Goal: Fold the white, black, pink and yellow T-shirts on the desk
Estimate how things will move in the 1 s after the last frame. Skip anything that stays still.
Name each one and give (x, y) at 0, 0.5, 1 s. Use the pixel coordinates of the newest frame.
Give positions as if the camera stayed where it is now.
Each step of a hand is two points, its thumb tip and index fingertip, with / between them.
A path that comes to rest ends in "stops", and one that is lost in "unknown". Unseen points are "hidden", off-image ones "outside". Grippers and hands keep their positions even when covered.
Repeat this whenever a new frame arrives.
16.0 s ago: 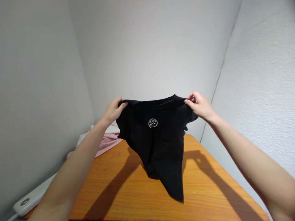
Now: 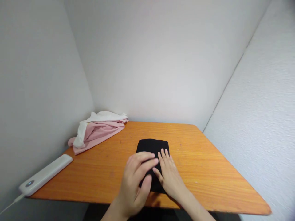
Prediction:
black T-shirt: (153, 161) (153, 161) (136, 167)
left hand: (147, 174)/(155, 160) (151, 168)/(148, 156) (138, 147)/(132, 143)
right hand: (154, 167)/(158, 153) (151, 167)/(157, 154) (154, 176)/(162, 175)

